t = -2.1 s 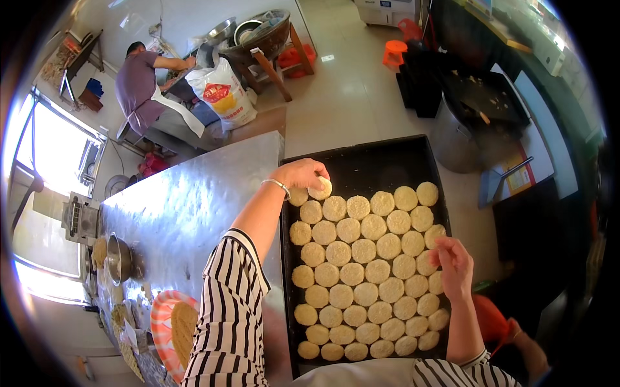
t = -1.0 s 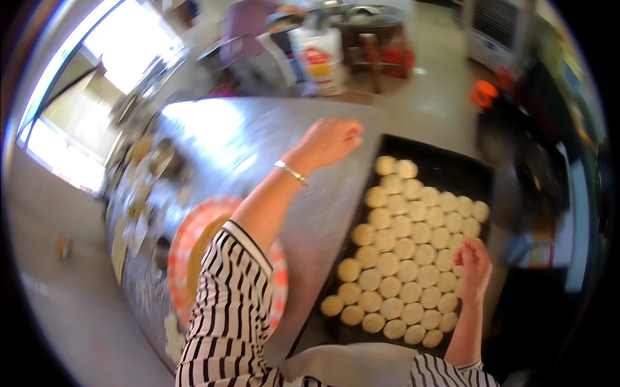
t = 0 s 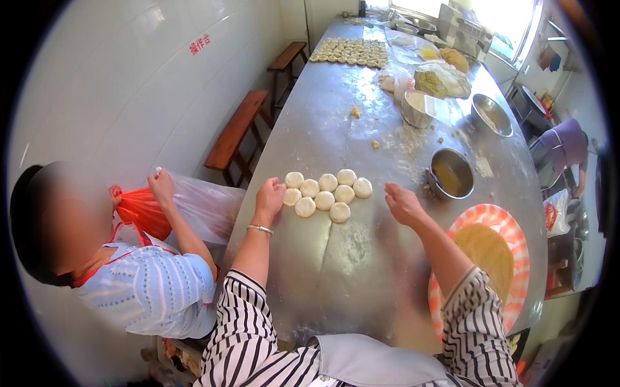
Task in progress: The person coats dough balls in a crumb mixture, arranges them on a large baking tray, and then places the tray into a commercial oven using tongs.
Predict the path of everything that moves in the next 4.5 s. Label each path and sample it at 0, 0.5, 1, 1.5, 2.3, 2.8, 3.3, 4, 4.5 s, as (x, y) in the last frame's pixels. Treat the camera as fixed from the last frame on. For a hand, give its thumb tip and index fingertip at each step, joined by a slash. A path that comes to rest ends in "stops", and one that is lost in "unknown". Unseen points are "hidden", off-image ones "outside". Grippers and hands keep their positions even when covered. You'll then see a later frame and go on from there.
round dough piece: (294, 180) (293, 179) (423, 237) (451, 296) (466, 281) (481, 278) (470, 282) (489, 336) (494, 368)
round dough piece: (362, 188) (352, 192) (466, 260) (465, 318) (458, 312) (493, 296) (486, 304) (488, 345) (496, 370)
left hand: (283, 186)/(275, 180) (291, 185)/(281, 175) (395, 225)/(399, 211) (432, 296)/(446, 286) (461, 268)/(461, 272) (460, 290)/(480, 262) (467, 256)/(473, 260) (501, 312)/(493, 322) (505, 346)/(498, 360)
right hand: (387, 196)/(386, 186) (348, 198)/(357, 191) (450, 258)/(447, 241) (452, 319)/(457, 313) (449, 309)/(450, 309) (488, 298)/(476, 285) (479, 303)/(484, 289) (477, 344)/(488, 329) (490, 369)/(493, 364)

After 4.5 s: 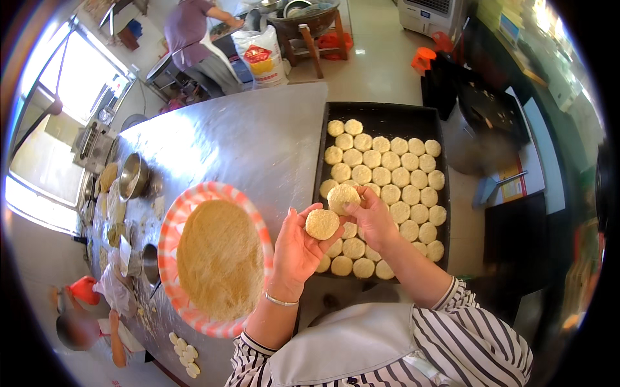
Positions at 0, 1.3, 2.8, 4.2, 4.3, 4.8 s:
round dough piece: (322, 224) (370, 127) stops
round dough piece: (343, 199) (390, 128) stops
left hand: (290, 210)/(319, 208) (372, 124)/(374, 123) (248, 225)/(251, 216) (228, 288)/(222, 277) (228, 288)/(222, 277) (233, 285)/(230, 274)
right hand: (347, 203)/(346, 191) (385, 135)/(383, 128) (361, 123)/(352, 120) (408, 126)/(402, 116) (408, 128)/(401, 117) (395, 127)/(390, 122)

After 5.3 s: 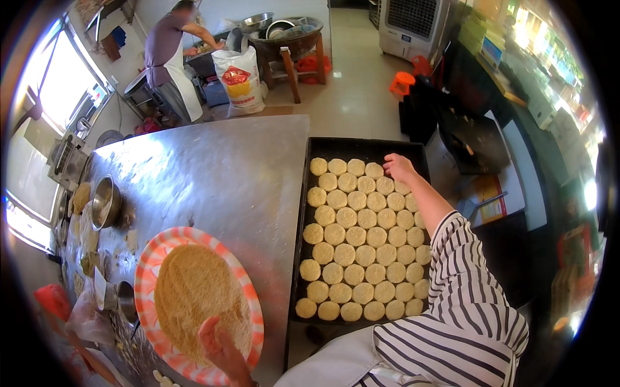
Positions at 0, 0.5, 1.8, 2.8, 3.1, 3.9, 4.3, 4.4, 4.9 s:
left hand: (222, 334)/(215, 322) (190, 365)/(178, 358) outside outside outside outside/(154, 386) (153, 382)/(152, 380) (151, 382)/(149, 379) (148, 382)/(144, 376)
right hand: (389, 163)/(384, 158) (370, 176)/(372, 164) outside/(228, 385) outside outside outside outside outside outside

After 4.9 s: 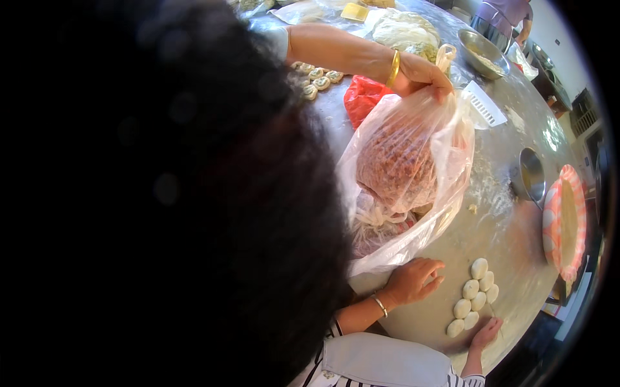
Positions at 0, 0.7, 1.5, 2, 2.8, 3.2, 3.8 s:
round dough piece: (479, 268) (479, 268) (479, 268) (479, 268) (479, 268) (481, 269) (464, 267)
round dough piece: (492, 293) (492, 293) (492, 293) (492, 293) (492, 293) (493, 301) (489, 333)
left hand: (439, 277)/(441, 266) (433, 270)/(436, 268) (439, 260)/(432, 262) (440, 258)/(438, 253) (446, 255)/(445, 245) (476, 263)/(473, 248) (462, 260)/(461, 248)
right hand: (495, 320)/(494, 318) (494, 320)/(495, 318) (492, 317)/(490, 316) (492, 315)/(489, 315) (494, 290)/(499, 282) (487, 294)/(491, 287) (490, 326)/(490, 318)

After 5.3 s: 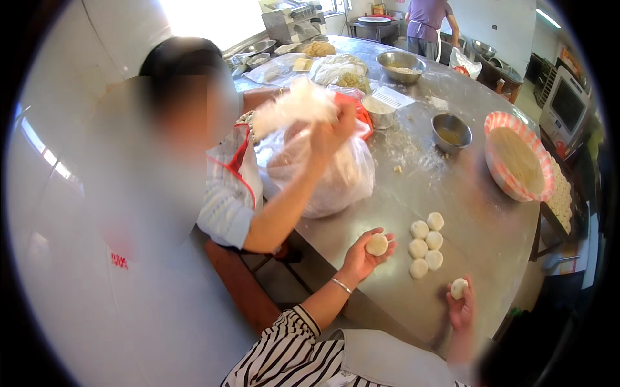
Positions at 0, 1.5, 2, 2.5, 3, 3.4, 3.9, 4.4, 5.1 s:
round dough piece: (377, 245) (511, 312) (531, 221) (500, 153) (505, 162) (500, 153) (517, 150) (517, 161) (557, 176)
round dough piece: (459, 288) (534, 331) (571, 263) (543, 148) (530, 166) (530, 157) (538, 152) (535, 156) (566, 164)
left hand: (371, 234)/(383, 233) (505, 304)/(512, 302) (526, 216)/(527, 210) (496, 164)/(494, 149) (506, 173)/(502, 159) (502, 155)/(496, 152) (522, 163)/(513, 142) (514, 153)/(512, 150) (552, 164)/(558, 169)
right hand: (469, 288)/(468, 277) (530, 332)/(525, 327) (567, 266)/(561, 262) (536, 163)/(533, 154) (523, 180)/(523, 168) (524, 167)/(523, 162) (536, 151)/(524, 153) (533, 156)/(521, 155) (560, 171)/(556, 164)

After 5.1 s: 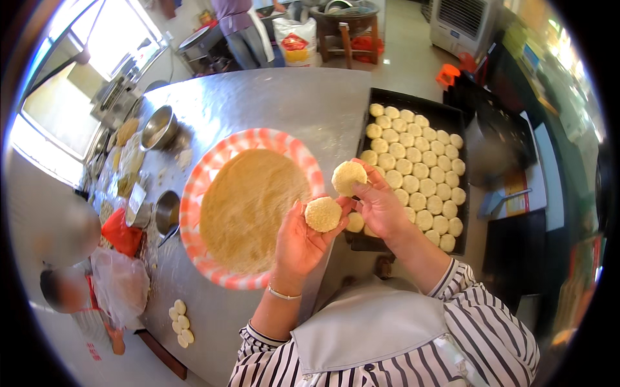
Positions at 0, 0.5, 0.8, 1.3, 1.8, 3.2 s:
round dough piece: (323, 214) (400, 171) (413, 150) (426, 123) (429, 128) (432, 131)
round dough piece: (349, 178) (425, 164) (456, 164) (481, 193) (486, 196) (446, 134)
left hand: (297, 201)/(328, 196) (381, 153)/(404, 158) (399, 130)/(417, 136) (429, 117)/(428, 119) (431, 125)/(433, 124) (360, 211)/(362, 210)
right hand: (354, 184)/(351, 164) (426, 168)/(424, 158) (459, 166)/(455, 162) (484, 194)/(482, 190) (489, 196)/(488, 193) (450, 131)/(443, 127)

